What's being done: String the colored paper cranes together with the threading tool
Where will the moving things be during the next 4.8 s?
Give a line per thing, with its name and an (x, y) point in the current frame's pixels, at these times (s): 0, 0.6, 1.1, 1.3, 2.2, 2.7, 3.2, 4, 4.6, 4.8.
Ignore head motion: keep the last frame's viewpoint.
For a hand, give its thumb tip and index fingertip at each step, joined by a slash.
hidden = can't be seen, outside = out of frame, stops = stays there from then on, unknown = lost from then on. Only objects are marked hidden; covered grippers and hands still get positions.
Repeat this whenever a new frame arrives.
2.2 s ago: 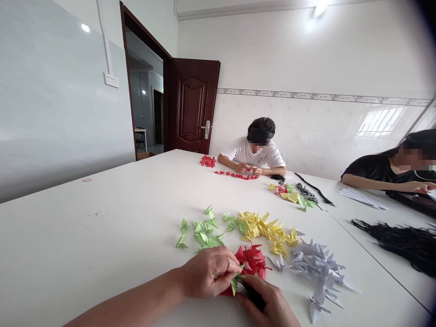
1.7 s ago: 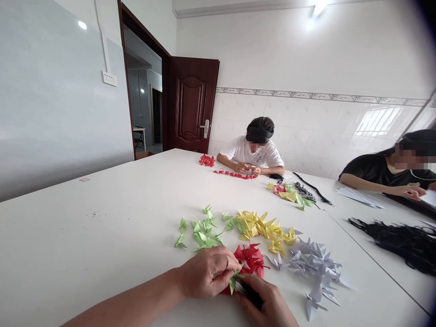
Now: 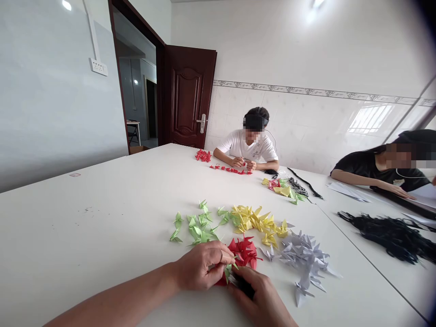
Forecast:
green paper crane: (229, 271) (228, 272) (230, 262) (231, 261) (231, 262) (231, 262) (231, 263) hidden hidden hidden
left hand: (221, 266)/(236, 266) (221, 267)/(236, 268) (223, 263)/(238, 258) (224, 262)/(238, 257) (224, 263)/(238, 259) (224, 263)/(238, 259) (225, 263)/(238, 260) (200, 224)/(210, 222) (210, 223)/(211, 221) (210, 224)/(210, 223)
right hand: (233, 286)/(226, 280) (231, 287)/(227, 282) (231, 274)/(228, 266) (230, 275)/(229, 271) (233, 277)/(228, 270) (232, 277)/(228, 270) (232, 279)/(228, 270) stops

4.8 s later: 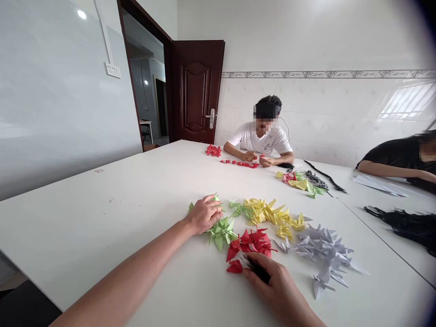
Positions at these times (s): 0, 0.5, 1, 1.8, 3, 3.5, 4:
black thread snips: (258, 270) (257, 269) (258, 268) (260, 265) (265, 278) (262, 280) (257, 274)
green paper crane: hidden hidden (211, 217) (245, 246) (247, 248) (234, 240) hidden
left hand: (222, 214)/(223, 213) (222, 213)/(223, 212) (220, 212)/(226, 210) (238, 247)/(248, 238) (241, 252)/(252, 252) (231, 232)/(239, 232) (208, 194)/(215, 192)
right hand: (245, 269)/(242, 256) (245, 268)/(241, 256) (245, 266)/(242, 253) (247, 262)/(245, 269) (254, 254)/(255, 275) (250, 256)/(244, 268) (245, 258)/(243, 272)

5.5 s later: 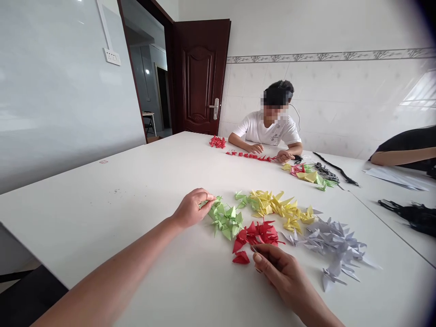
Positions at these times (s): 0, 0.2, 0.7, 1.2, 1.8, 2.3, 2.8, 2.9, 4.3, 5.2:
green paper crane: hidden hidden hidden (205, 199) (204, 197) (206, 197) (208, 197) (206, 195) (249, 235) (215, 203)
left hand: (212, 201)/(216, 202) (209, 199)/(213, 196) (206, 204)/(209, 201) (206, 195)/(208, 196) (205, 197)/(209, 192) (210, 203)/(213, 204) (207, 195)/(211, 197) (204, 194)/(209, 196) (239, 245)/(246, 251) (210, 202)/(216, 201)
right hand: (254, 252)/(250, 255) (252, 252)/(249, 254) (254, 253)/(249, 255) (252, 253)/(247, 254) (252, 254)/(249, 256) (252, 254)/(250, 257) (251, 255)/(248, 257) (252, 255)/(248, 256) (256, 252)/(250, 253) (248, 262)/(247, 274)

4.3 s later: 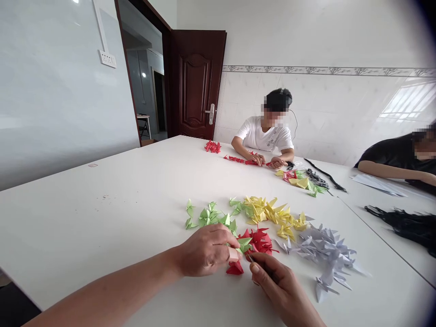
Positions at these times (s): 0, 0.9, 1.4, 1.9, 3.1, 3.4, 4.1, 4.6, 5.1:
black thread snips: (259, 266) (258, 278) (256, 280) (263, 268) stops
green paper crane: (243, 244) (209, 210) hidden hidden hidden hidden hidden hidden hidden
green paper crane: (234, 203) (234, 203) (234, 203) (237, 212) (228, 235) (222, 220) hidden hidden hidden
left hand: (234, 255)/(240, 262) (204, 209)/(210, 208) (232, 201)/(239, 196) (230, 217)/(235, 219) (228, 238)/(243, 224) (221, 223)/(231, 207) (214, 215)/(223, 209) (231, 206)/(238, 206) (231, 205)/(233, 207)
right hand: (251, 262)/(245, 262) (242, 274)/(241, 285) (243, 280)/(252, 291) (251, 264)/(244, 263) (248, 264)/(242, 259) (249, 266)/(243, 265) (250, 267)/(243, 263) (250, 269)/(251, 281) (250, 265)/(246, 268)

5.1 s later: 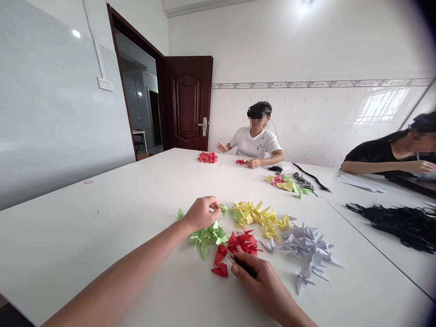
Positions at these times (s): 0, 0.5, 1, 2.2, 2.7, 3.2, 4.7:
black thread snips: (244, 266) (249, 270) (250, 264) hidden (350, 255) stops
green paper crane: (222, 210) (228, 266) (232, 261) hidden hidden hidden hidden
bunch of yellow paper cranes: (260, 217) (260, 217) (260, 217) (260, 217) (260, 217) (279, 218) (252, 196)
left hand: (217, 211)/(219, 212) (223, 264)/(225, 268) (227, 268)/(234, 257) (198, 254)/(197, 210) (243, 209)/(245, 195) (280, 223)/(279, 217) (274, 211)/(275, 209)
right hand: (233, 264)/(231, 269) (232, 265)/(230, 257) (235, 262)/(237, 271) unknown

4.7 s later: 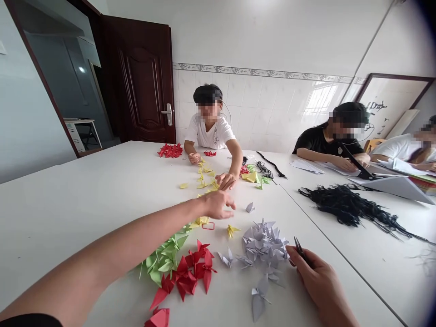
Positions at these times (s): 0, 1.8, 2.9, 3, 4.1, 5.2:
bunch of yellow paper cranes: (208, 202) (214, 160) stops
bunch of red paper cranes: (191, 272) (190, 274) (210, 221) (206, 217) (201, 196) (209, 184)
left hand: (232, 216)/(234, 212) outside/(208, 276) (201, 238)/(205, 235) (215, 271)/(221, 261) (193, 207)/(199, 188) (221, 190)/(215, 175)

